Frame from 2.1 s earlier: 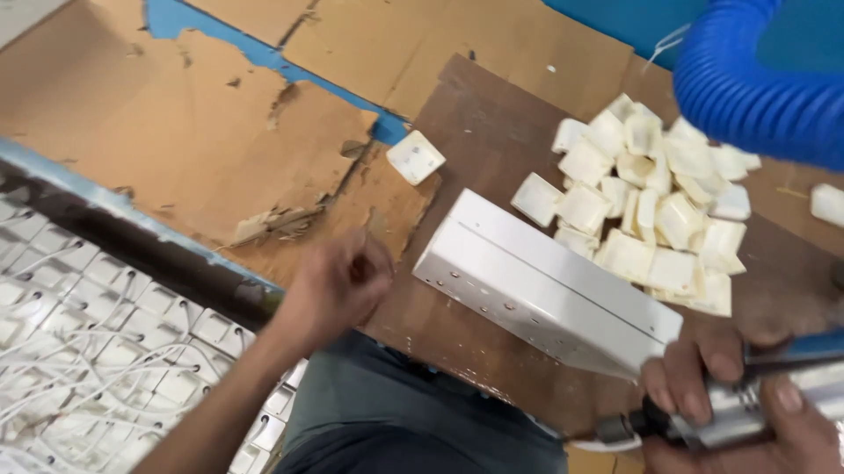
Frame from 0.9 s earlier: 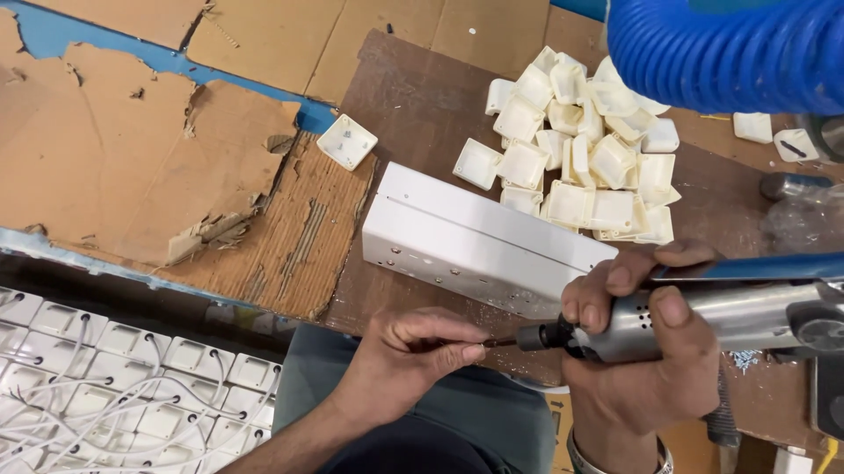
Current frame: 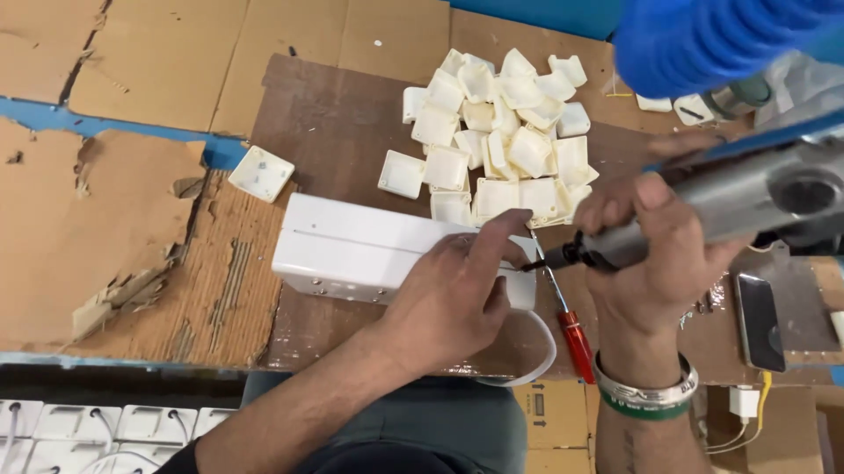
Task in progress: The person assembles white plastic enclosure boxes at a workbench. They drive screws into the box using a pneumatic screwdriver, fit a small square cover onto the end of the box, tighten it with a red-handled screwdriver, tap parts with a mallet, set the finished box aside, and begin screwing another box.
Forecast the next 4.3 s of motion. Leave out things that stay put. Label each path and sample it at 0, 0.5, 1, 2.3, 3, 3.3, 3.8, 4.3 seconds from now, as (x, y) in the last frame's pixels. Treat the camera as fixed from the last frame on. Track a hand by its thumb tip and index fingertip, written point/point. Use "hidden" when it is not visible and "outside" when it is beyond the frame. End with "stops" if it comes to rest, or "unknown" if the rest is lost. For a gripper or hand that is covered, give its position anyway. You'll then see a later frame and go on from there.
white enclosure box: (396, 255) (399, 244) (389, 247) (387, 248) (384, 246) (401, 248) (423, 235) (423, 235)
pneumatic screwdriver with blue hose: (712, 211) (674, 179) (661, 174) (656, 208) (644, 195) (649, 254) (802, 381) outside
left hand: (492, 290)/(518, 213) (490, 279)/(499, 198) (514, 315)/(498, 238) (510, 314)/(492, 253) (514, 310)/(496, 246) (520, 311)/(500, 241) (586, 374)/(587, 355) (687, 302)/(703, 294)
right hand: (648, 185)/(676, 157) (592, 169)/(605, 148) (565, 190)/(572, 166) (554, 209)/(573, 196) (575, 188)/(596, 168) (576, 191)/(576, 173) (775, 366)/(762, 367) (828, 427)/(824, 407)

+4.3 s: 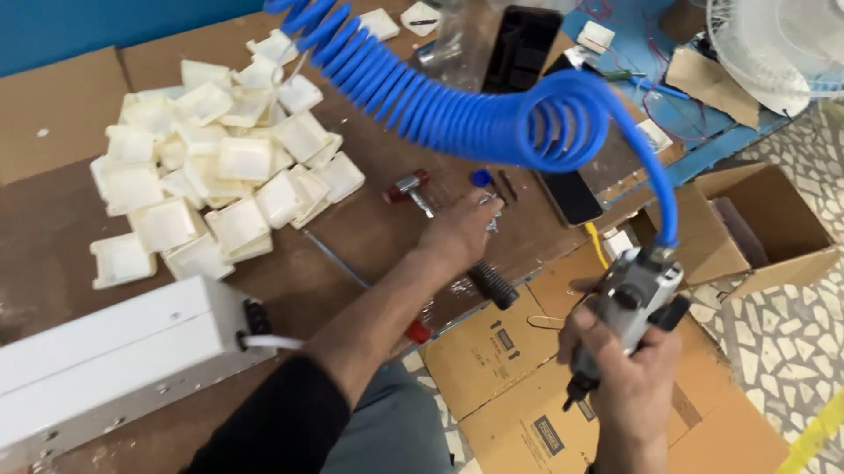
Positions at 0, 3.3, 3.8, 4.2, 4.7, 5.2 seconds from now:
pneumatic screwdriver with blue hose: (625, 313) hidden (232, 333) (56, 394) outside outside
handful of small screws: (491, 211) outside stops
left hand: (483, 231)/(494, 213) outside outside outside outside outside

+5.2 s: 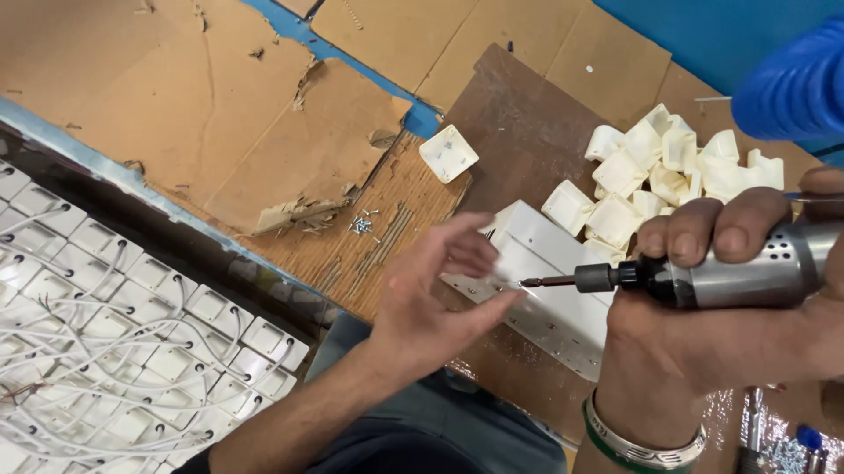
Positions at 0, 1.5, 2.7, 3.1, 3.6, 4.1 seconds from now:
white enclosure box: (554, 290) (554, 256) (565, 288) (594, 305) (584, 328) (529, 374)
pneumatic screwdriver with blue hose: (745, 267) (702, 197) (708, 167) outside (749, 414) (693, 405)
left hand: (513, 293)/(494, 217) (523, 235)/(518, 219) (527, 231)/(521, 215) (520, 235)/(518, 217) (496, 247)/(498, 222) (418, 311)/(427, 297)
right hand: (841, 258)/(773, 219) (658, 175)/(634, 109) (579, 156)/(600, 134) outside (734, 407)/(777, 430) (668, 421)/(693, 441)

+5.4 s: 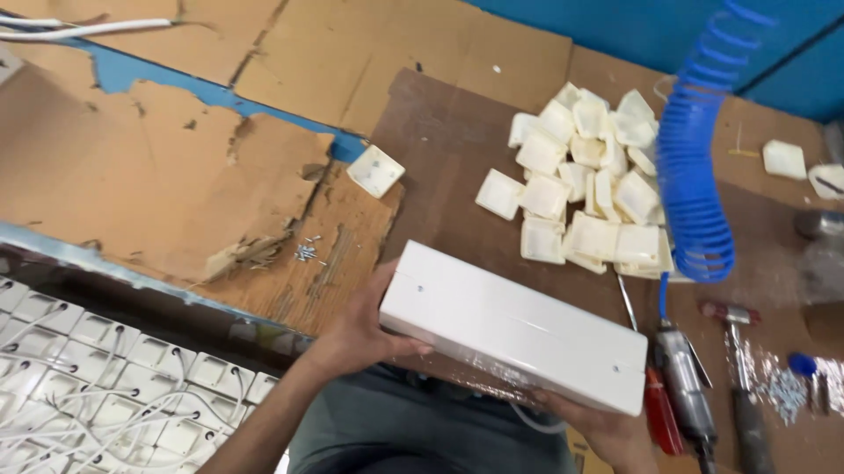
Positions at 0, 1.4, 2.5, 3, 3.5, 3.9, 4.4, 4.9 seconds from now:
white enclosure box: (514, 329) (507, 310) (493, 225) stops
small square white cover: (542, 240) (542, 240) (557, 242) (572, 444) (428, 354) (437, 348) (401, 290) (397, 292)
left hand: (429, 352)/(412, 259) (438, 309)/(443, 236) (476, 396)/(472, 382) (567, 454)/(568, 403) (426, 370)/(423, 344) (415, 365)/(416, 338) (314, 234)/(310, 231) (368, 262)/(360, 254)
right hand: (544, 398)/(559, 357) (517, 386)/(548, 357) (560, 284)/(563, 263) (619, 463)/(592, 442) (620, 379)/(637, 360) (448, 377)/(442, 359) (416, 307)/(407, 298) (414, 304)/(402, 295)

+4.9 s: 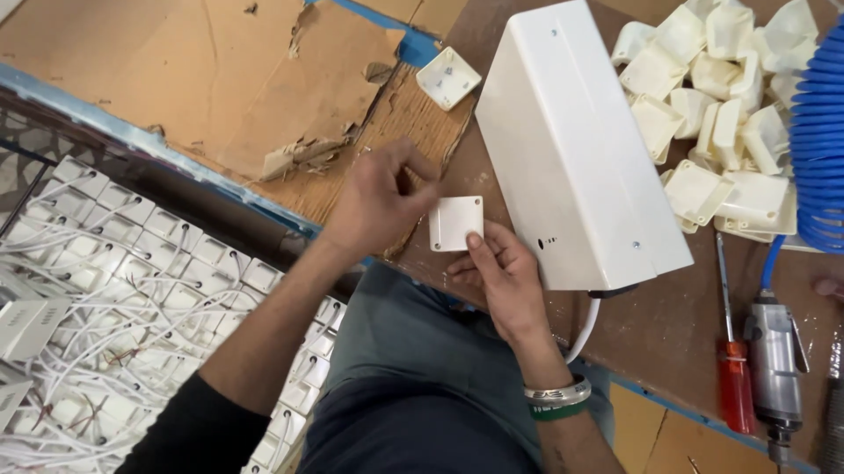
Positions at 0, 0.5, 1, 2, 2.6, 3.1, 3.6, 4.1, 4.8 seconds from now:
left hand: (430, 183)/(422, 174) (467, 208)/(467, 197) (461, 216)/(467, 203) (363, 162)/(366, 148) (374, 177)/(370, 181) (384, 173)/(381, 175) (388, 177)/(385, 173) stops

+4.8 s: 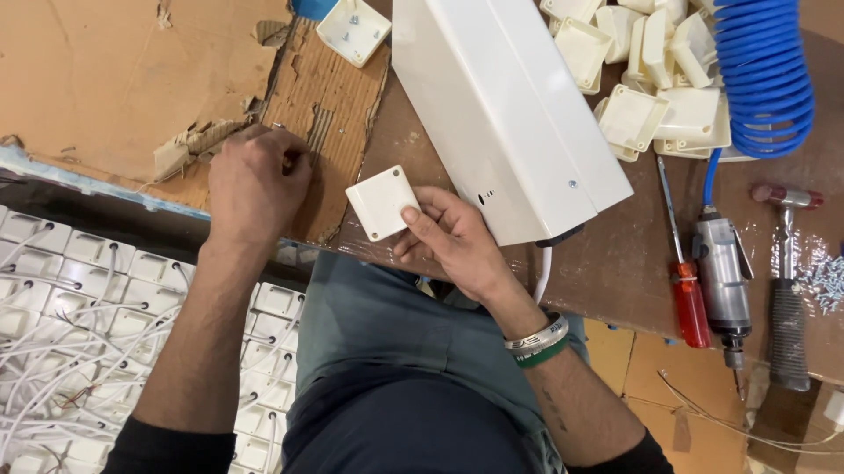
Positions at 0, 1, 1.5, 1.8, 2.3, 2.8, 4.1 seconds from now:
small square white cover: (382, 203) (376, 205) (378, 206) (395, 246) (486, 352) (542, 319) (574, 276)
red-handled screwdriver: (683, 269) (683, 269) (683, 269) (683, 269) (683, 269) (679, 283) (660, 404)
left hand: (302, 162)/(299, 150) (354, 241)/(338, 207) (347, 226)/(330, 205) (369, 251)/(367, 233) (471, 311)/(498, 337) (527, 295)/(555, 316) (575, 291)/(567, 281)
right hand: (410, 213)/(394, 200) (400, 216)/(383, 206) (404, 216)/(388, 205) (429, 259)/(413, 251) (557, 366)/(579, 332) (679, 329)/(714, 291) (676, 433)/(695, 396)

